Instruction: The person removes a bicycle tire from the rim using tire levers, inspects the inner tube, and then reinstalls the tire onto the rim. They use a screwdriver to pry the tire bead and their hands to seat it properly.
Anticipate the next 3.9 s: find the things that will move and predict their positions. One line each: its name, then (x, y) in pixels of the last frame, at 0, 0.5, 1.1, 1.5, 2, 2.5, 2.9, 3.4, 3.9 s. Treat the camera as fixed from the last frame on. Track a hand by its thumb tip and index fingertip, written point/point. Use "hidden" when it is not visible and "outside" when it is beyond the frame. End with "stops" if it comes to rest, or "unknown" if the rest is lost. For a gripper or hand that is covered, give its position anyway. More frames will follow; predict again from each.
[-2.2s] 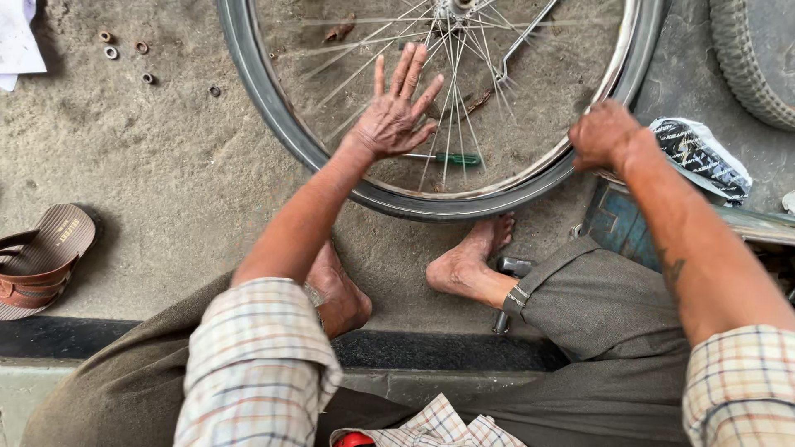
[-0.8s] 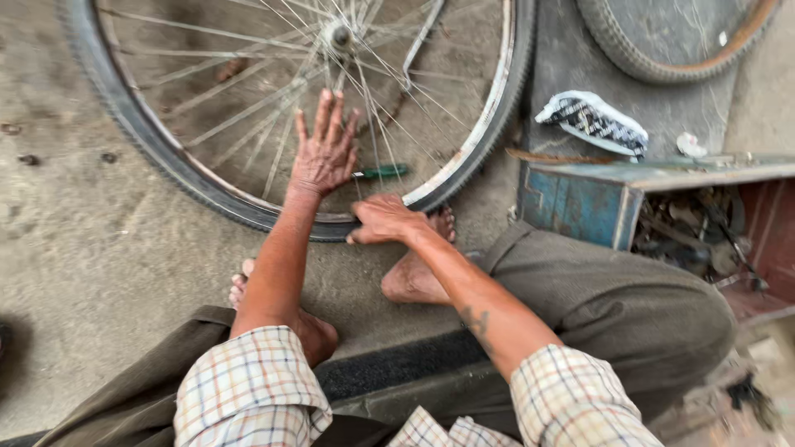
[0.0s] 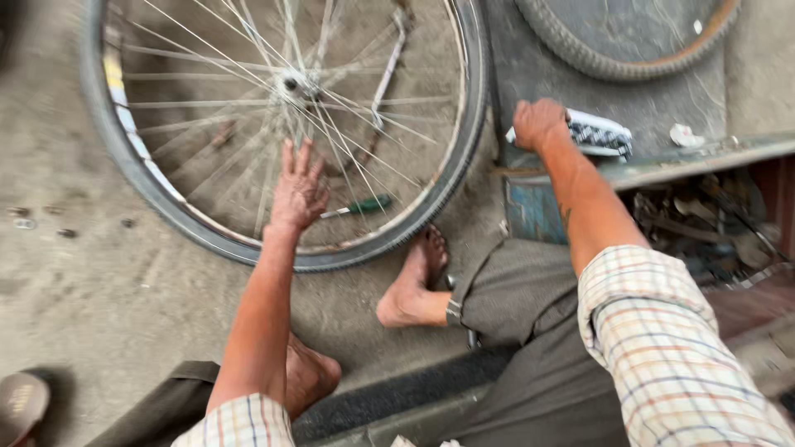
black and white inner tube packet: (584, 132) (573, 100) (457, 232) outside (378, 136) hidden outside outside (244, 275)
left hand: (332, 184)/(326, 146) (277, 145)/(264, 78) (377, 194)/(321, 70) (347, 300)/(391, 226) (346, 206)/(338, 158) unknown
right hand: (515, 141)/(527, 113) (579, 51)/(591, 48) unknown

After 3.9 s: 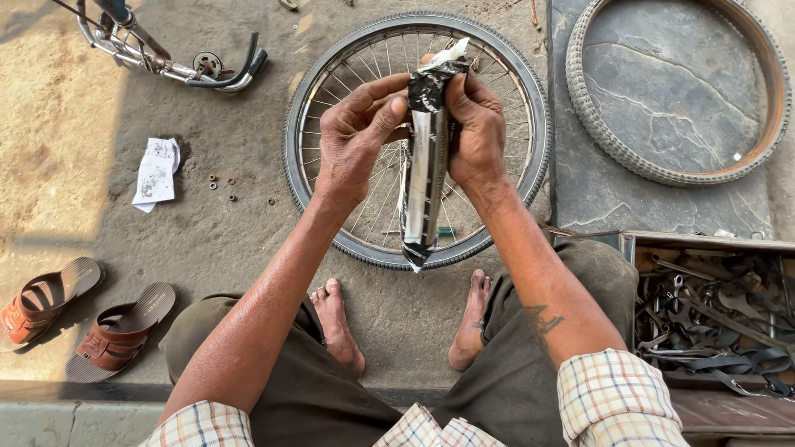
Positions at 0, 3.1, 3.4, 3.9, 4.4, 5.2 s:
black and white inner tube packet: (427, 155) hidden hidden hidden (360, 100) (327, 106)
metal scissors: hidden outside outside (528, 446) (603, 390) (566, 416)
right hand: (461, 85)/(433, 69) outside outside outside/(542, 436) (585, 394)/(588, 378) (571, 427)/(571, 421)

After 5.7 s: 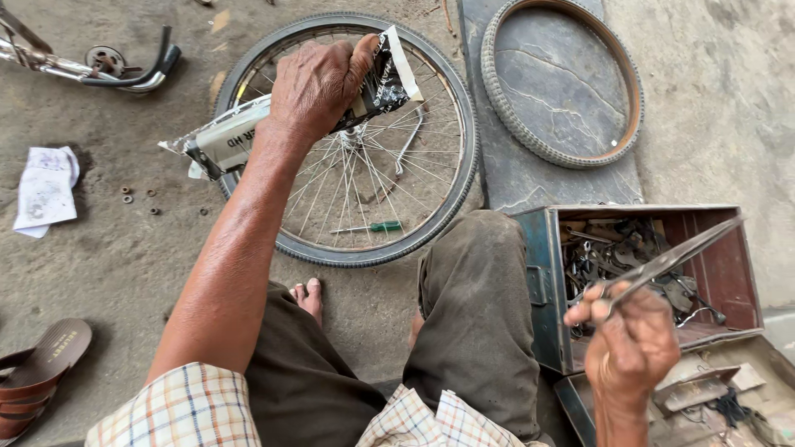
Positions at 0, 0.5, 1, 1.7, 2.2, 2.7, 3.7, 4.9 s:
black and white inner tube packet: (298, 114) (293, 121) (275, 121) (289, 127) (292, 134) (297, 139) (321, 127) (360, 140)
metal scissors: (652, 269) (527, 211) (429, 202) (424, 178) (424, 181) (425, 189) (399, 274) (363, 344)
left hand: (372, 47)/(342, 73) (384, 59)/(353, 82) (379, 53)/(343, 87) (393, 79)/(360, 104) (396, 91)/(364, 118) (394, 97)/(367, 121) (352, 52)/(331, 97) (398, 82)/(381, 122)
right hand: (598, 308)/(606, 293) (475, 232)/(477, 211) (420, 248)/(412, 209) (423, 223)/(416, 206) (421, 222)/(413, 210) (422, 226)/(407, 212) (398, 294)/(399, 277) (413, 137)/(414, 103)

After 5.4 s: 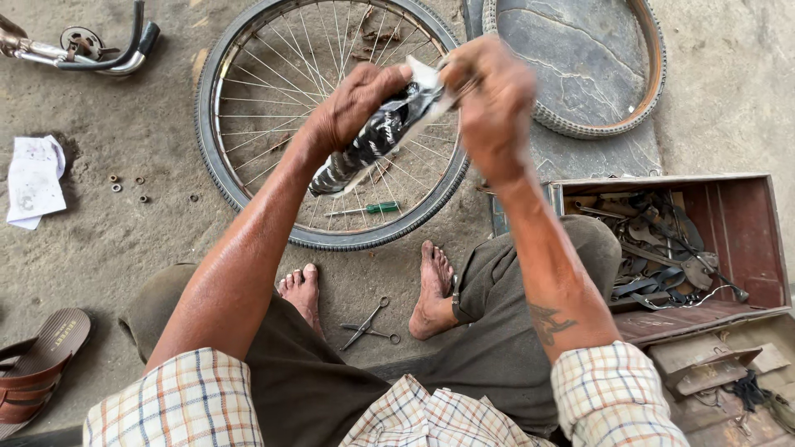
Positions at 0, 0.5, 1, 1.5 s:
black and white inner tube packet: (375, 134) (380, 121) (387, 120) (413, 106)
left hand: (401, 64)/(403, 109) (363, 56)/(395, 88) (343, 50)/(383, 49) (410, 81)/(369, 41)
right hand: (462, 55)/(451, 70) (482, 48)/(479, 52) (416, 81)/(407, 80) (453, 60)/(442, 66)

